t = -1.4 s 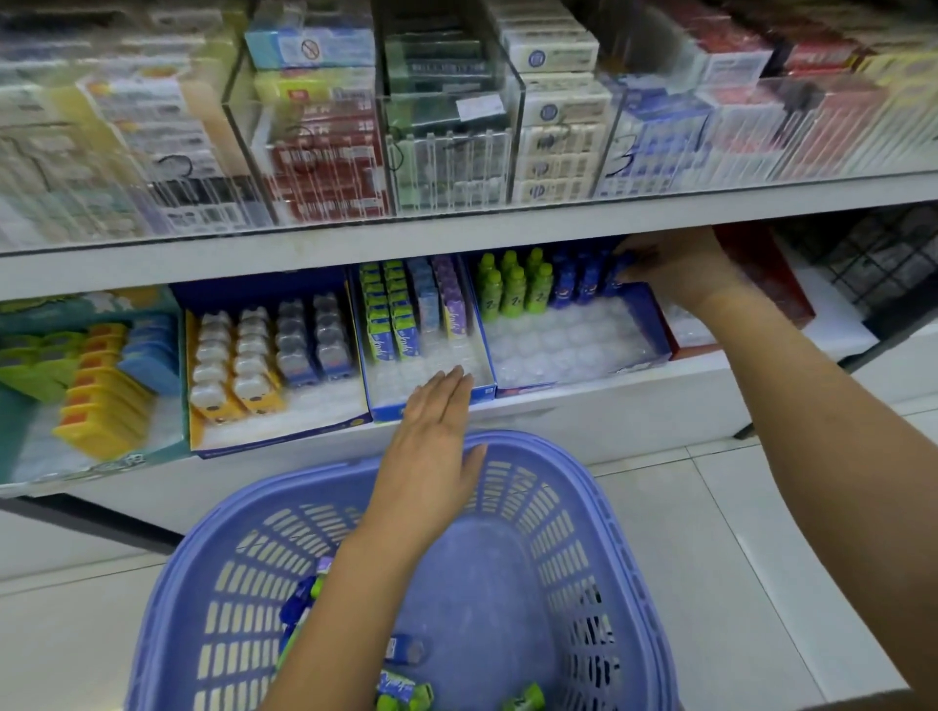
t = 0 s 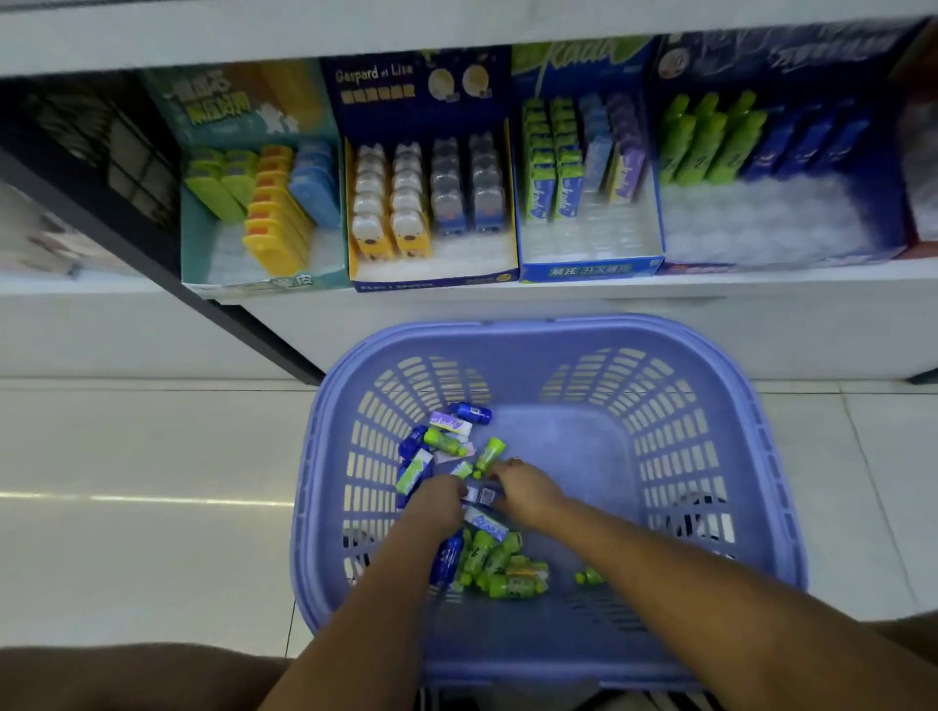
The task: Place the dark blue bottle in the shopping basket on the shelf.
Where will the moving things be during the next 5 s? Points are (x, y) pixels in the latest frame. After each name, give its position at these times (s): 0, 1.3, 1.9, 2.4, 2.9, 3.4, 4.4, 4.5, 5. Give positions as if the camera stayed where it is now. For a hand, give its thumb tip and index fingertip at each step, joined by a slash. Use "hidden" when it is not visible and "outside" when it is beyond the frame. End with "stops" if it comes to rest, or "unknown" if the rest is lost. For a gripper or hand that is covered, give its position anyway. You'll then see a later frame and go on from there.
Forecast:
blue eraser with clear cap: (481, 495) (553, 386) (473, 218) (446, 228) stops
dark blue bottle: hidden (517, 400) (458, 312) (410, 319) (415, 301) (467, 290) (785, 161) (782, 160) (767, 174)
left hand: (448, 503)/(459, 480) (517, 408)/(514, 418) (432, 315)/(454, 322) (403, 297)/(417, 312) (434, 313)/(435, 290) (497, 300)/(463, 282) (721, 308)/(722, 239) stops
right hand: (486, 498)/(493, 479) (550, 374)/(524, 379) (482, 218)/(479, 189) (451, 217)/(446, 197) (448, 218)/(441, 205) (463, 270)/(475, 257) (781, 153)/(798, 126) (782, 150)/(794, 127) (768, 167)/(770, 149)

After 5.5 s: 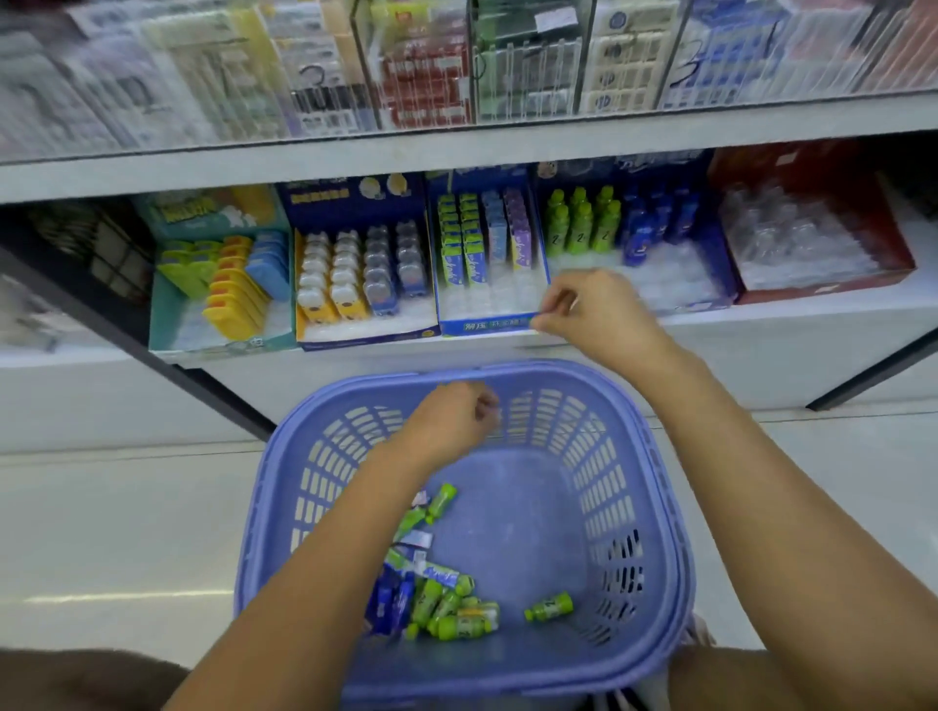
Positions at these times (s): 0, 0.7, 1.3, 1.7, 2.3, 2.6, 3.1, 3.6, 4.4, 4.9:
dark blue bottle: (403, 603) (403, 603) (431, 549) (482, 437) (547, 308) (673, 231) (663, 241) stops
dark blue bottle: (384, 601) (384, 601) (408, 567) (447, 459) (506, 386) (504, 392) (526, 388) (522, 372) (526, 316) (717, 221)
left hand: (493, 414)/(498, 406) (370, 604)/(361, 595) (408, 542)/(396, 554) (457, 424)/(470, 443) (525, 322)/(540, 346) (514, 321)/(551, 365) (530, 352)/(558, 352) (523, 351)/(559, 350) (512, 311)/(540, 300) (621, 336)/(615, 289)
right hand: (536, 322)/(544, 310) (421, 588)/(405, 571) (448, 546)/(442, 529) (508, 437)/(497, 419) (537, 296)/(536, 282) (667, 220)/(685, 204) (649, 227)/(675, 209) (644, 247)/(662, 223) (519, 303)/(510, 288) (707, 220)/(727, 203)

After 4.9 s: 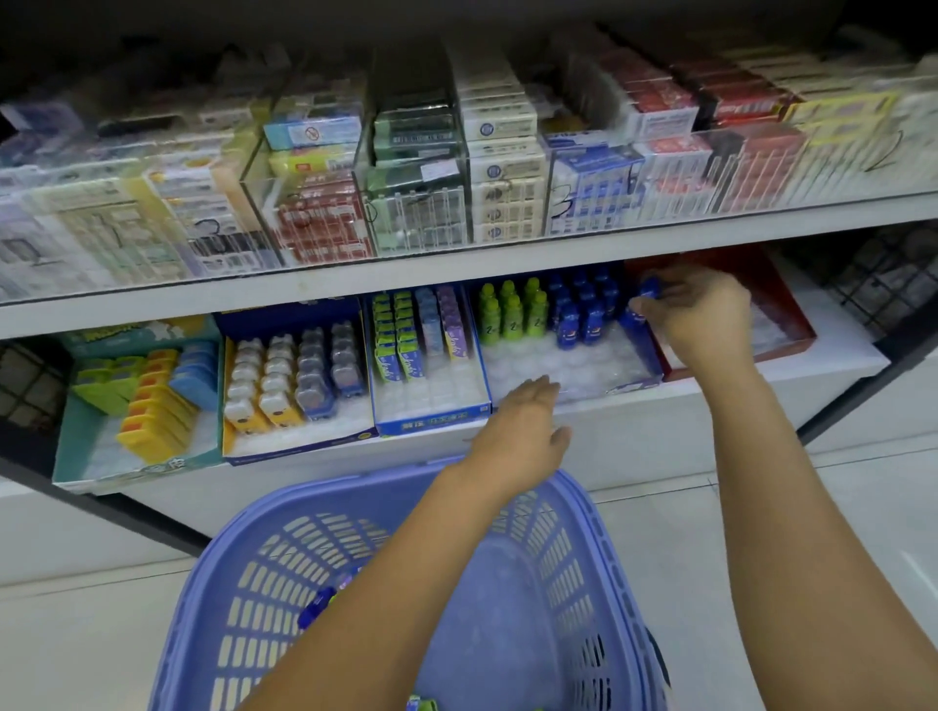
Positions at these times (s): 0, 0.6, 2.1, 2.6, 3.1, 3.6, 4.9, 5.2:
dark blue bottle: (640, 303) (619, 318) hidden hidden (619, 316) stops
dark blue bottle: hidden hidden hidden (370, 626) (372, 538) (361, 469) (579, 343) (578, 346)
dark blue bottle: hidden hidden hidden (347, 661) (346, 588) (326, 510) (439, 458) (425, 454)
left hand: (563, 421)/(554, 372) (559, 430)/(556, 372) (337, 660)/(323, 644) (350, 674)/(329, 682) (364, 584)/(368, 575) (361, 480)/(370, 470) (437, 455)/(462, 439) (446, 459)/(424, 431)
right hand: (630, 304)/(646, 288) (610, 324)/(624, 302) (366, 644)/(343, 623) (373, 636)/(358, 622) (391, 560)/(377, 527) (361, 504)/(376, 472) (572, 336)/(587, 319) (430, 413)/(429, 405)

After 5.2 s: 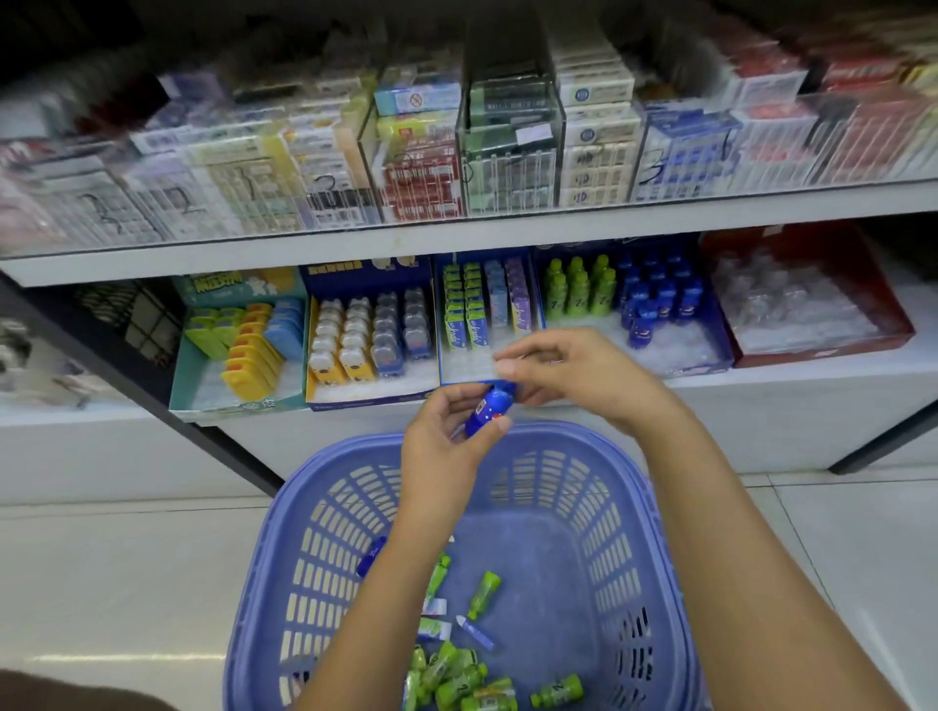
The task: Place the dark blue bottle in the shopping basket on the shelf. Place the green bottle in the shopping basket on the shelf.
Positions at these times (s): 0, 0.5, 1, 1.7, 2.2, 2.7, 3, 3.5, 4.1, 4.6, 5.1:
dark blue bottle: (490, 410) (508, 371) (675, 317) stops
green bottle: (484, 594) (484, 594) (484, 594) (484, 594) (484, 594) (483, 601) (471, 546) (484, 426) (583, 312) (563, 306) (563, 312)
green bottle: hidden hidden hidden (440, 660) (440, 660) (452, 659) (449, 591) (443, 451) (462, 393) (478, 413) (486, 405)
left hand: (507, 418)/(489, 390) (508, 399)/(503, 370) (540, 422)/(538, 355) (474, 441)/(478, 422) (414, 658)/(407, 663) (441, 665)/(417, 662) (447, 591)/(447, 599) (475, 451)/(481, 447) (483, 381)/(495, 406) (467, 400)/(503, 401) (487, 395)/(488, 406)
right hand: (496, 372)/(495, 366) (505, 358)/(509, 345) (676, 308)/(687, 293) (618, 326)/(622, 307) (483, 586)/(451, 574) (478, 600)/(502, 602) (476, 555)/(470, 546) (489, 444)/(473, 429) (581, 305)/(592, 288) (562, 300)/(565, 277) (558, 314)/(565, 291)

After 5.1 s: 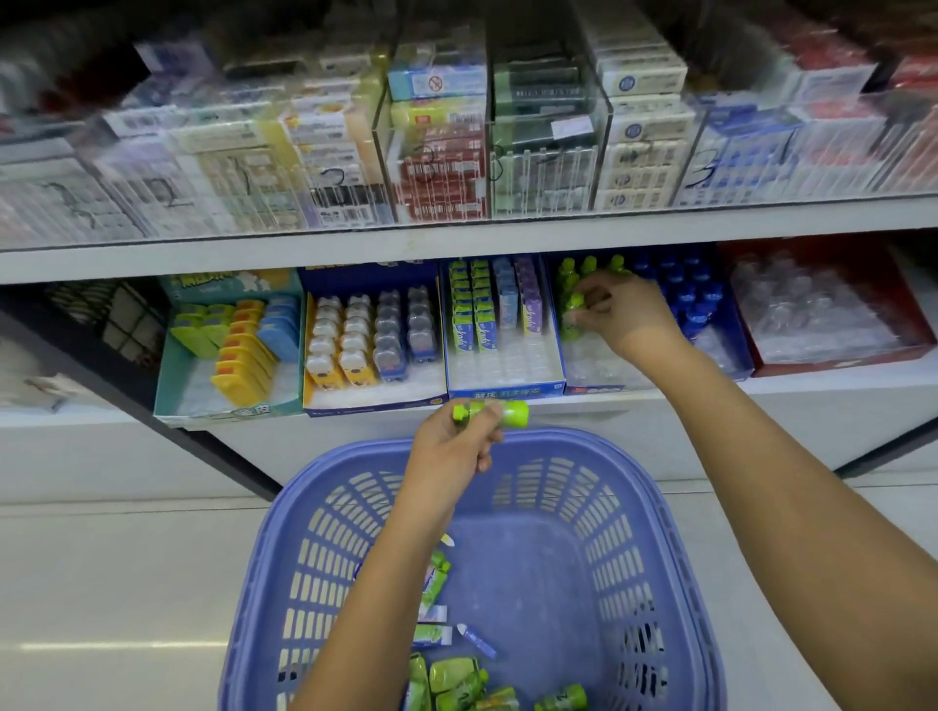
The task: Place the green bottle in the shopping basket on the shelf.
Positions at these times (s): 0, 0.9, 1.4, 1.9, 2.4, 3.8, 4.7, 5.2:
green bottle: (492, 415) (490, 408) (558, 328) (595, 307) stops
green bottle: (563, 699) (563, 699) (563, 699) (563, 699) (563, 699) (574, 691) (620, 307) (621, 311)
green bottle: (462, 692) (462, 692) (462, 692) (462, 692) (462, 692) (464, 655) (483, 457) (513, 425)
left hand: (495, 406)/(496, 418) (505, 415)/(515, 400) (501, 400)/(500, 369) (512, 425)/(504, 363) (508, 419)/(504, 370) (484, 653)/(471, 664) (509, 441)/(512, 447) (523, 437)/(536, 417)
right hand: (568, 317)/(575, 293) (465, 393)/(456, 380) (557, 296)/(560, 291) (597, 288)/(603, 280) (598, 297)/(608, 295) (547, 701)/(550, 676) (607, 300)/(619, 295) (615, 291)/(634, 285)

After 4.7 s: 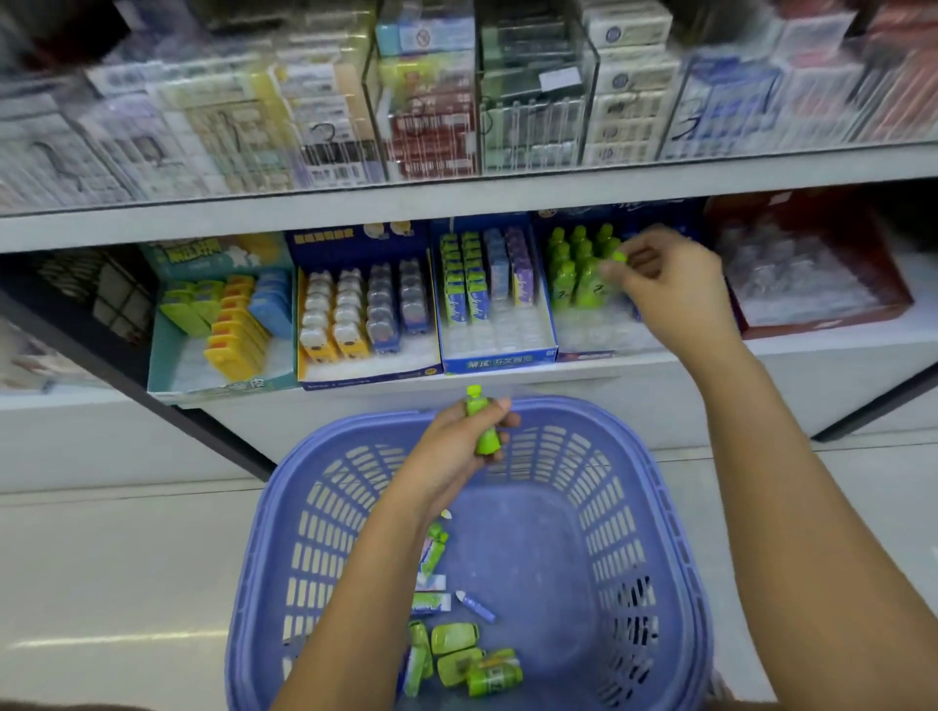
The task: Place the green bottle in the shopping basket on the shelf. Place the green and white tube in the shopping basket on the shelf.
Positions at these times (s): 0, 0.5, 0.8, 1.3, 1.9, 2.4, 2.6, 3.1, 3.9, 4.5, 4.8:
green bottle: (482, 421) (511, 387) (515, 375) (496, 352) (571, 291) (568, 300) stops
green and white tube: (429, 603) (429, 603) (429, 603) (429, 603) (429, 603) (429, 603) (429, 603) (429, 603) (455, 553) (479, 394) (398, 429)
blue and white tube: hidden hidden hidden hidden hidden (428, 580) (428, 580) (428, 580) (435, 503) (442, 423) (430, 369)
left hand: (507, 404)/(510, 409) (520, 399)/(532, 379) (527, 391)/(526, 366) (515, 367)/(493, 343) (503, 405)/(493, 337) (501, 400)/(492, 342) (480, 410)/(484, 387) (426, 601)/(430, 576) (451, 562)/(444, 567) (493, 420)/(477, 432) (426, 364)/(442, 396)
right hand: (600, 263)/(612, 259) (608, 258)/(626, 252) (603, 268)/(623, 260) (500, 342)/(498, 323) (568, 292)/(573, 266) (561, 300)/(573, 274) (573, 302)/(580, 278) (491, 591)/(487, 562) (465, 552)/(448, 539) (463, 387)/(468, 376) (454, 362)/(436, 340)

